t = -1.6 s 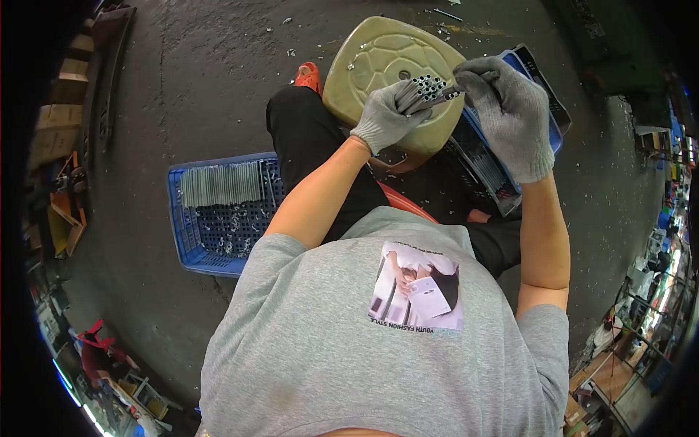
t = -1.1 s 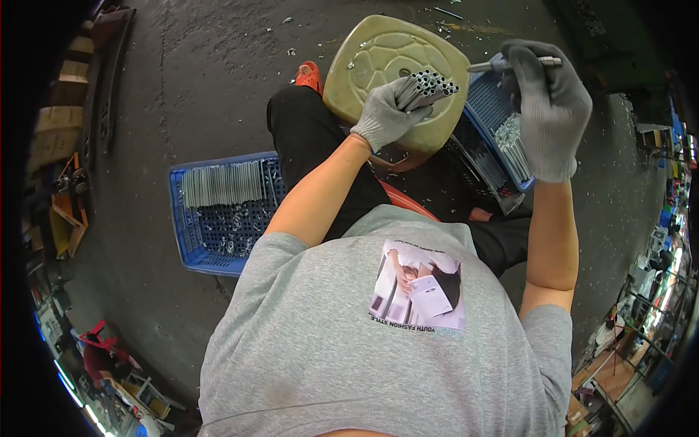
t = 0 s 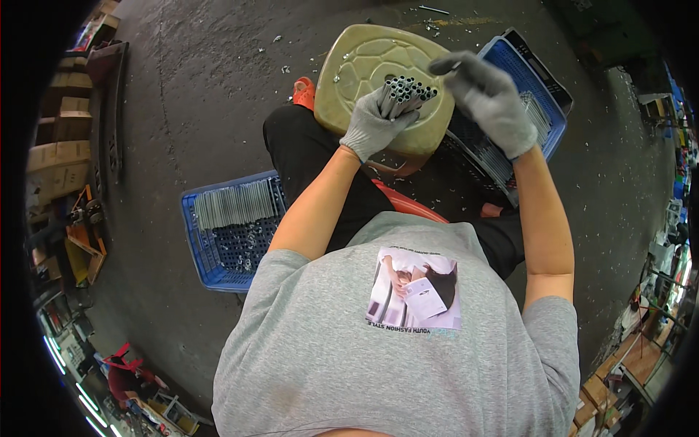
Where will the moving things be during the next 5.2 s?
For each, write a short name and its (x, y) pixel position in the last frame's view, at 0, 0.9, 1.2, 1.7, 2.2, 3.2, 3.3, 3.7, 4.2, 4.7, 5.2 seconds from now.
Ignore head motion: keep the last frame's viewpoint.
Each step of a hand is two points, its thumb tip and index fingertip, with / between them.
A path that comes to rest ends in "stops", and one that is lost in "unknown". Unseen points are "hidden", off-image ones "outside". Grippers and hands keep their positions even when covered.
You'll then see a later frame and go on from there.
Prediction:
bundle of metal tubes: (404, 94) (396, 90) (398, 90) (390, 89) (371, 88) (377, 105) (374, 107) (374, 106) (391, 95) (386, 88) (376, 78)
metal rod tool: (448, 67) hidden hidden hidden hidden hidden hidden hidden hidden (465, 69) (411, 100)
small bunch of metal tubes: hidden hidden hidden (436, 100) (462, 105) (515, 145) (512, 143) (509, 141) hidden hidden hidden
left hand: (418, 117)/(411, 101) (401, 120)/(403, 109) (402, 117)/(405, 107) (403, 116)/(405, 101) (393, 112)/(398, 99) (394, 127)/(401, 108) (392, 127)/(399, 109) (396, 125)/(402, 109) (405, 119)/(410, 104) (407, 112)/(410, 98) (401, 98)/(404, 84)
right hand: (440, 102)/(435, 76) (419, 109)/(414, 78) (421, 109)/(416, 82) (420, 104)/(421, 91) (486, 97)/(486, 96) (519, 154)/(518, 148) (517, 154)/(515, 147) (517, 153)/(517, 145) (452, 106)/(446, 82) (511, 89)/(508, 76) (418, 101)/(416, 92)

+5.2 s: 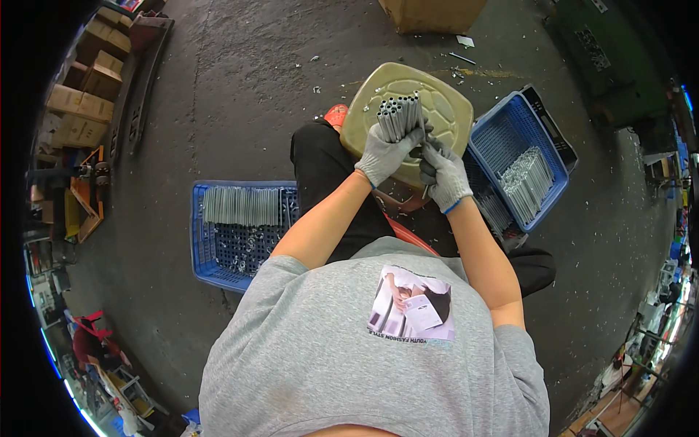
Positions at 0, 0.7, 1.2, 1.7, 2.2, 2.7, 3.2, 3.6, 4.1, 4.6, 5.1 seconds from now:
bundle of metal tubes: (400, 115) (397, 128) (395, 138) (398, 141) (398, 142) (402, 141) (406, 141) stops
metal rod tool: (426, 140) (459, 138) (468, 118) (460, 122) (454, 123) (455, 123) (456, 119) (448, 120) (452, 118) (448, 125) (454, 111)
right hand: (432, 142)/(432, 133) (455, 135)/(451, 136) (476, 111)/(470, 112) (463, 115)/(461, 109) (454, 118)/(450, 111) (453, 119)/(449, 114) (450, 117)/(446, 108) (447, 117)/(442, 110) (449, 116)/(445, 108) (436, 127)/(433, 116) (450, 112)/(449, 104)

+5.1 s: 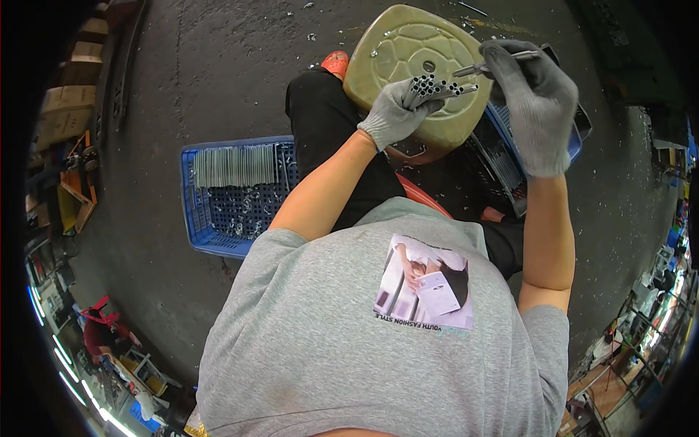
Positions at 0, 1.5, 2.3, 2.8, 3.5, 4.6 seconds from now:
bundle of metal tubes: (428, 90) (432, 89) (440, 84) (445, 75) (440, 81) (428, 84)
metal rod tool: (496, 63) (500, 86) (509, 80) (508, 60) (519, 60) (504, 76)
right hand: (492, 64)/(490, 54) (494, 83)/(489, 75) (506, 73)/(504, 73) (505, 49)/(503, 60) (512, 47)/(511, 51) (503, 69)/(499, 66)

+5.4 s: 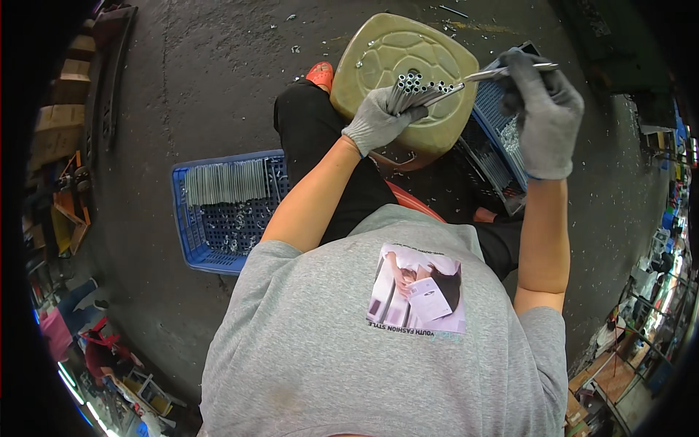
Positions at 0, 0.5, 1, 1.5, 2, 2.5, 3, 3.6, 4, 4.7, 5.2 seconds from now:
bundle of metal tubes: (413, 91) (407, 92) (402, 90) (404, 95) (378, 81) (379, 85) (394, 94) (404, 91) stops
metal rod tool: (509, 71) (478, 89) (446, 99) (485, 108) (564, 176) hidden hidden (455, 89) (499, 78) (472, 70) (464, 73)
single metal tube: hidden hidden hidden (460, 95) (529, 152) (511, 155) hidden hidden hidden hidden hidden
left hand: (421, 113)/(426, 101) (420, 112)/(428, 95) (418, 111)/(420, 103) (412, 115)/(417, 103) (400, 107)/(405, 96) (400, 106)/(400, 96) (407, 116)/(411, 105) (417, 114)/(421, 104) (420, 112)/(425, 100) (422, 113)/(420, 104) (421, 114)/(419, 106)
right hand: (510, 65)/(504, 62) (465, 98)/(461, 85) (433, 98)/(443, 84) (462, 104)/(474, 94) (550, 164)/(553, 166) (517, 168)/(519, 167) (515, 178)/(518, 183) (430, 105)/(436, 69) (518, 56)/(496, 42) (478, 58)/(463, 56) (465, 65)/(453, 58)

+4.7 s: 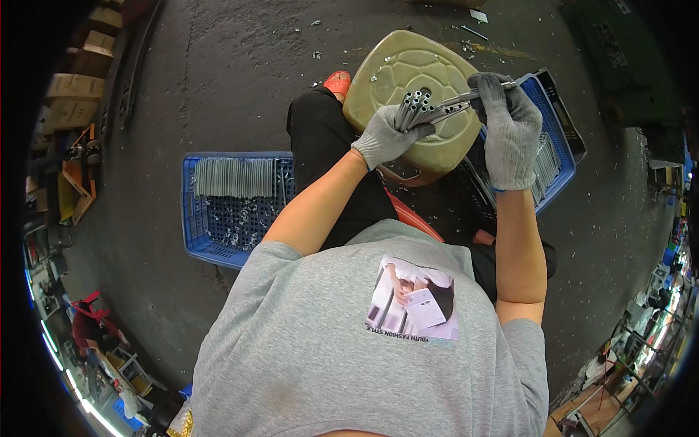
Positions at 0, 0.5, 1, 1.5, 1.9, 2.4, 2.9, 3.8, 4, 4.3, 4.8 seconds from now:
bundle of metal tubes: (419, 110) (419, 110) (416, 111) (382, 100) (377, 97) (356, 100) (357, 108) (408, 115) (416, 110) (419, 111) (424, 112)
metal rod tool: (478, 94) (470, 97) (464, 115) hidden hidden hidden hidden (516, 129) (493, 112) (486, 110) (480, 112)
small bunch of metal tubes: hidden hidden (446, 115) (433, 110) (481, 127) (541, 162) (534, 158) hidden hidden hidden hidden
left hand: (429, 132)/(429, 123) (429, 132)/(427, 124) (425, 132)/(431, 120) (400, 130)/(405, 117) (402, 117)/(406, 106) (383, 123)/(386, 114) (382, 128)/(384, 121) (423, 127)/(432, 118) (426, 126)/(434, 117) (427, 128)/(434, 113) (428, 129)/(438, 107)
right hand: (485, 83)/(472, 80) (471, 90)/(461, 81) (440, 121)/(445, 97) (422, 120)/(426, 104) (507, 133)/(506, 127) (547, 169)/(548, 165) (531, 166)/(534, 164) (524, 125)/(512, 120) (509, 107)/(492, 104) (498, 103)/(486, 100) (481, 110)/(477, 100)

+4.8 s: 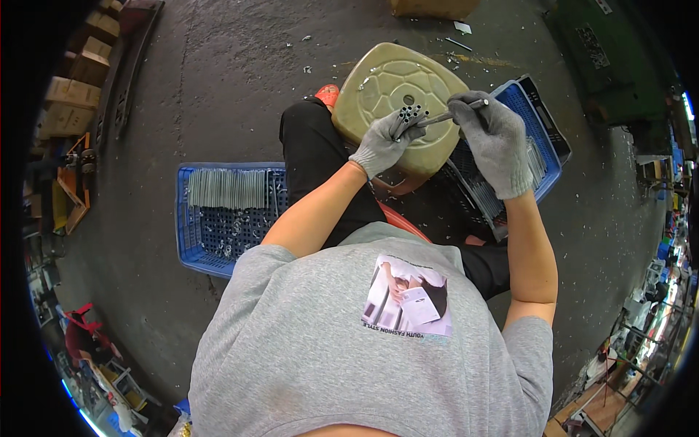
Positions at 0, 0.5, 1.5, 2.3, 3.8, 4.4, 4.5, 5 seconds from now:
bundle of metal tubes: (408, 119) (414, 116) (416, 121) (417, 122) (423, 123) stops
metal rod tool: (458, 113) (461, 101) (456, 97) (457, 105) (461, 97) (443, 106) (443, 104) (460, 109)
right hand: (458, 110)/(455, 102) (467, 95)/(461, 94) (457, 90)/(451, 88) (457, 99)/(451, 97) (454, 93)/(449, 88) (438, 101)/(434, 96) (438, 104)/(435, 98) (455, 105)/(453, 101)

